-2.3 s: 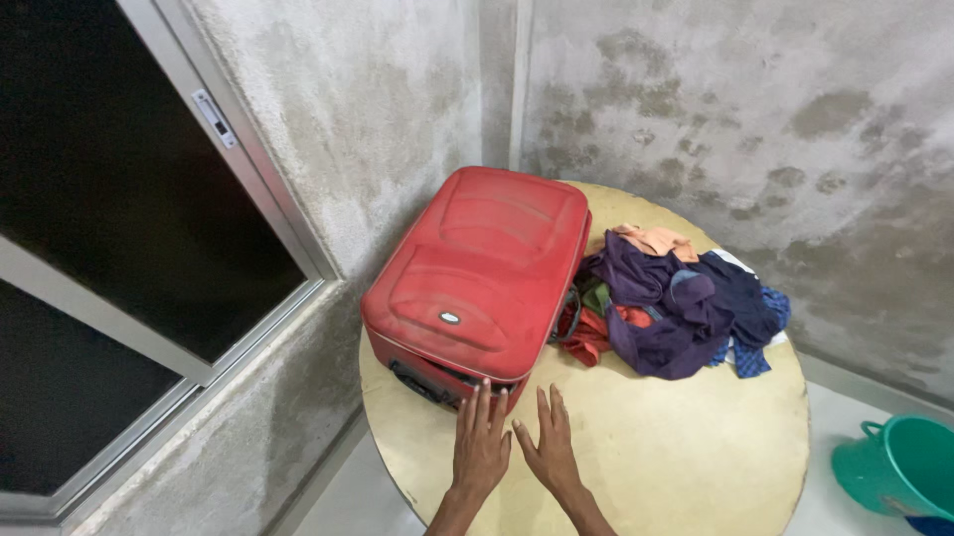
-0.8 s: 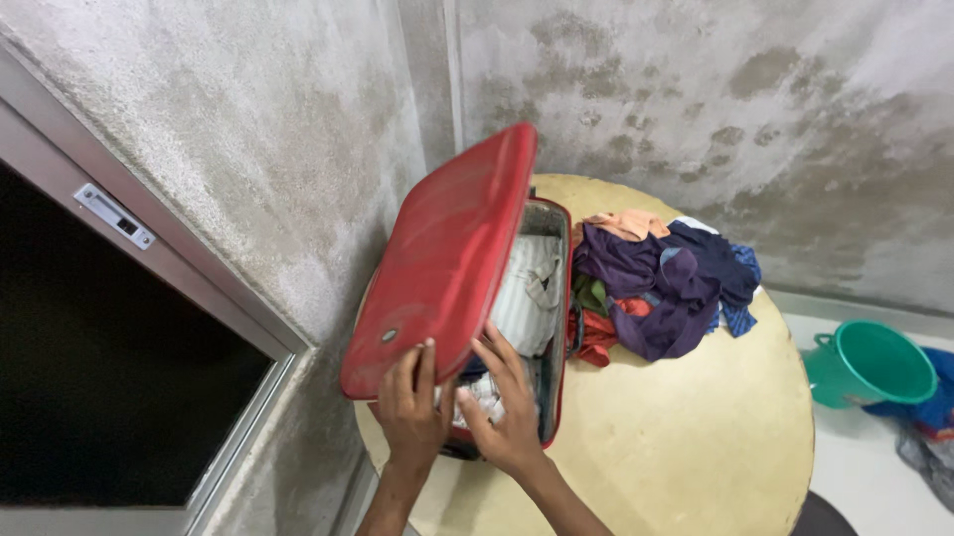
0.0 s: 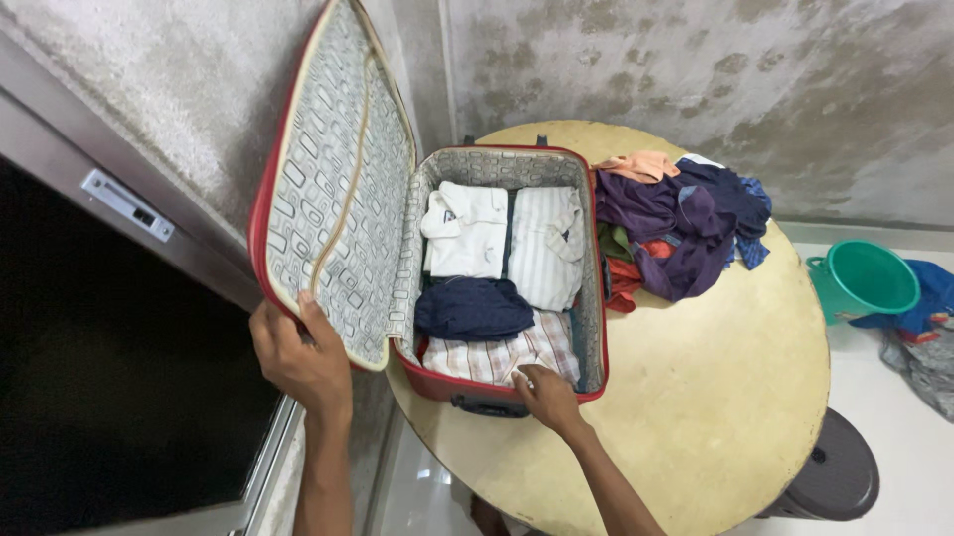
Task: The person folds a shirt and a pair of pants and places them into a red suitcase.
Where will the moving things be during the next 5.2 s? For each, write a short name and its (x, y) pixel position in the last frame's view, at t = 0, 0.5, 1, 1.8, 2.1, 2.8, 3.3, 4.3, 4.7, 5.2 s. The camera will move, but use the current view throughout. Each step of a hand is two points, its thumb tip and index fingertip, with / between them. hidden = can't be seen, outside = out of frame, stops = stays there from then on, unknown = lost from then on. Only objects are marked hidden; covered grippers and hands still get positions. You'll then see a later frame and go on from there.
red suitcase: (470, 261) (467, 275) (474, 279) (474, 272) stops
navy blue shorts: (473, 308) (473, 308) (473, 308) (473, 308) (493, 320) (497, 326) (525, 329) (695, 429) (677, 449) (668, 443)
left hand: (305, 296)/(284, 286) (283, 320)/(244, 308) (371, 376)/(311, 366) (480, 352)/(453, 298) (483, 365)/(468, 299) (471, 352)/(474, 315) (503, 368)/(504, 308) (665, 424)/(695, 402) (638, 459)/(673, 435) (614, 461)/(622, 423)
right hand: (515, 376)/(522, 369) (524, 385)/(530, 393) (530, 388)/(537, 399) (525, 382)/(544, 349) (515, 372)/(539, 327) (512, 367)/(527, 330) (536, 379)/(566, 323) (710, 486)/(726, 460) (691, 525)/(700, 489) (665, 469)/(693, 441)

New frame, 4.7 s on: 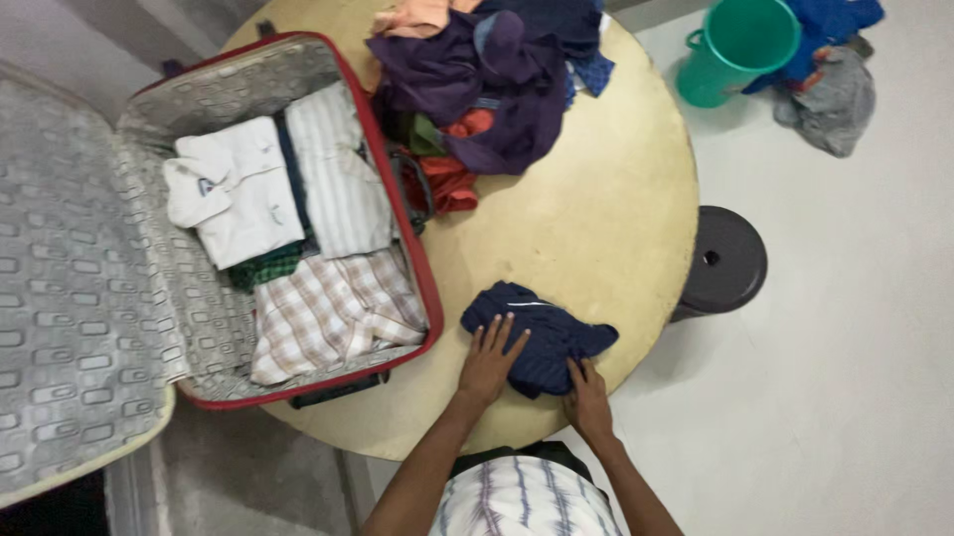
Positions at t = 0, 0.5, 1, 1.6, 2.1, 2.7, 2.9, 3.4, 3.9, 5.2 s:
navy blue shorts: (537, 338) (521, 343) (526, 336) (527, 349) (507, 287) (523, 296) (536, 292) (529, 272) (513, 230) (565, 150)
left hand: (502, 362)/(528, 328) (466, 386)/(465, 345) (502, 354)/(501, 311) (509, 297)/(504, 285) (484, 240)/(480, 235) (547, 281)/(532, 264) (526, 251)/(521, 240) (506, 201)/(500, 193) (373, 174)/(382, 177) (571, 236)/(557, 217)
right hand: (570, 393)/(572, 359) (531, 359)/(551, 323) (535, 344)/(541, 333) (541, 329)/(547, 311) (571, 276)/(573, 273) (543, 225)/(552, 236) (546, 236)/(555, 234) (593, 245)/(599, 235) (672, 109)/(681, 75) (711, 54)/(651, 64)

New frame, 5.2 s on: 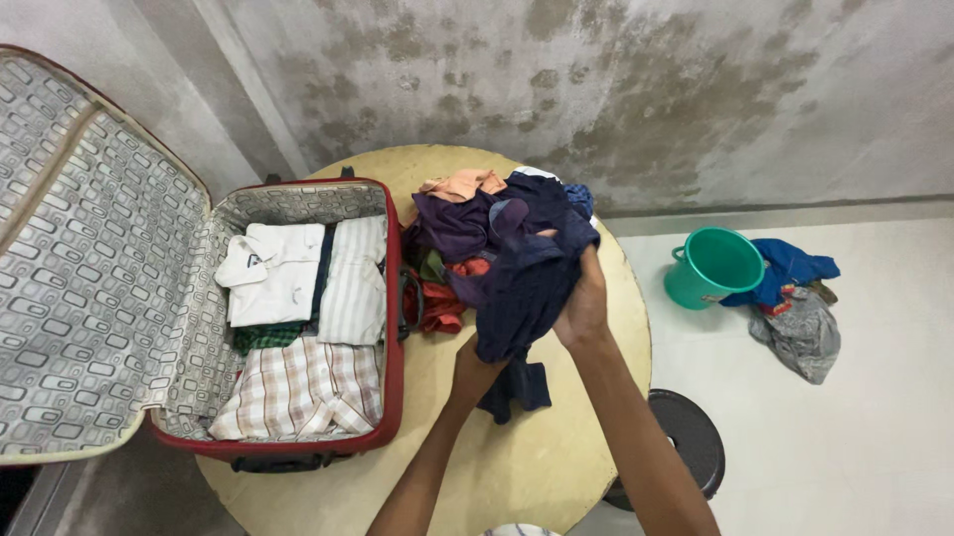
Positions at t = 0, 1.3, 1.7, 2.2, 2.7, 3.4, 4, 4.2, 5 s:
navy blue shorts: (526, 290) (495, 252) (484, 199) stops
white and brown plaid shirt: (301, 390) (301, 390) (301, 390) (301, 390) (301, 390) (315, 366) (322, 371) (319, 372) (299, 340)
left hand: (511, 352)/(503, 335) (458, 275)/(438, 247) (434, 316)/(429, 302) (368, 340)/(366, 328) (335, 402)/(320, 380) (299, 386)/(249, 376) (294, 396)/(281, 398) (293, 399)/(280, 402) (309, 323)/(315, 324)
right hand: (586, 234)/(549, 231) (556, 277)/(537, 267) (502, 319)/(487, 317) (393, 348)/(387, 340) (366, 412)/(369, 383) (365, 422)/(392, 370) (375, 416)/(387, 380) (375, 414)/(384, 381) (315, 392)/(328, 349)

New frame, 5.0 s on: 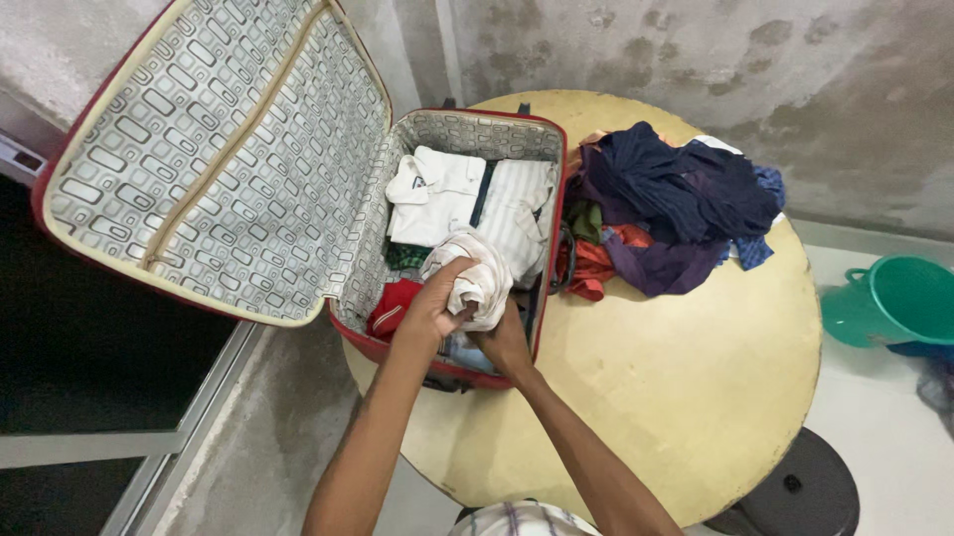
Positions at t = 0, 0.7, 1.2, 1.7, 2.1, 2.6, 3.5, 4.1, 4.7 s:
white and brown plaid shirt: (470, 278) (622, 341) (608, 394) (601, 389) (618, 399) (651, 382) (774, 284) (717, 298) (628, 356)
left hand: (473, 263)/(474, 264) (610, 330)/(605, 305) (580, 380)/(554, 354) (612, 433)/(596, 408) (617, 348)/(614, 337) (656, 379)/(629, 301) (650, 304)/(655, 273) (686, 241)/(688, 220) (611, 301)/(598, 285)
right hand: (464, 328)/(482, 291) (643, 384)/(658, 353) (645, 432)/(643, 407) (636, 411)/(643, 391) (647, 393)/(665, 347) (666, 321)/(665, 310) (900, 209)/(875, 180) (790, 306)/(759, 271) (640, 389)/(620, 397)

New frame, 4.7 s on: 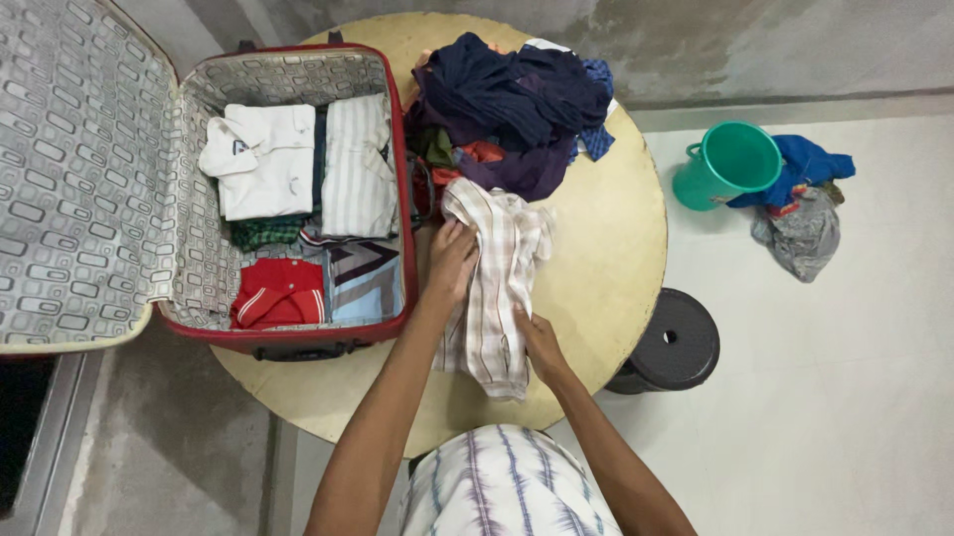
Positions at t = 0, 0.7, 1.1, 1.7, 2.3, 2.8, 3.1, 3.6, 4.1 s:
white and brown plaid shirt: (496, 280) (490, 270) (489, 267) (488, 262) stops
left hand: (472, 230)/(460, 218) (495, 344)/(487, 328) (484, 332)/(479, 321) (494, 349)/(472, 318) (493, 349)/(490, 339) (487, 350)/(485, 348) stops
right hand: (519, 307)/(505, 321) (532, 287)/(509, 281) (533, 302)/(516, 312) (509, 336)/(508, 343) (507, 336)/(502, 338) (501, 348)/(499, 345) stops

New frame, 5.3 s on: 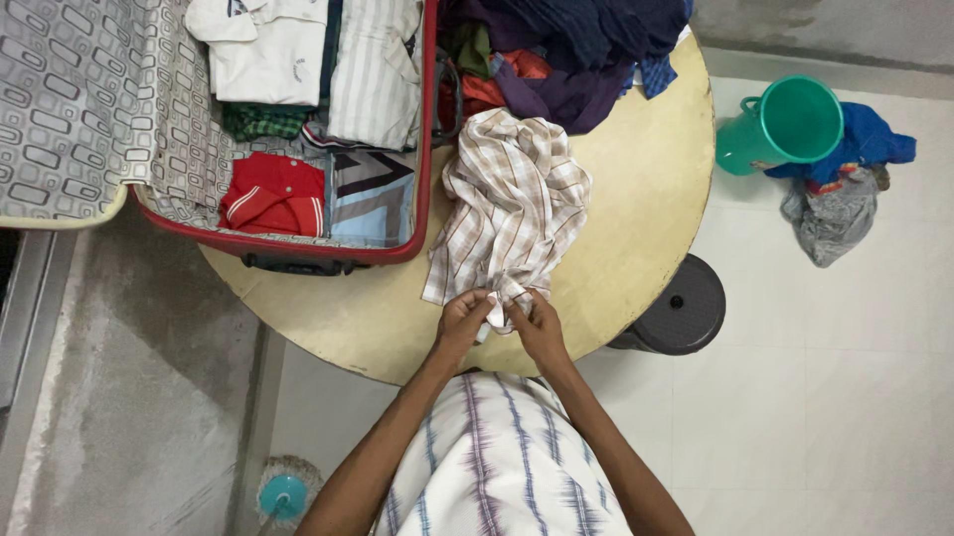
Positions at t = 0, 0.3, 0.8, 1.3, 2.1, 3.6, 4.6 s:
white and brown plaid shirt: (508, 205) (510, 209) (512, 210) (513, 211) (515, 221) stops
left hand: (491, 299)/(498, 300) (480, 304)/(481, 304) (498, 326)/(506, 313) (500, 299)/(508, 310) (536, 309)/(542, 313) (487, 328)/(463, 305) (512, 301)/(515, 285)
right hand: (509, 303)/(507, 295) (513, 302)/(511, 291) (530, 303)/(523, 300) (536, 317)/(532, 314) (591, 267)/(575, 266) (592, 248)/(578, 258) (560, 258)/(551, 254)

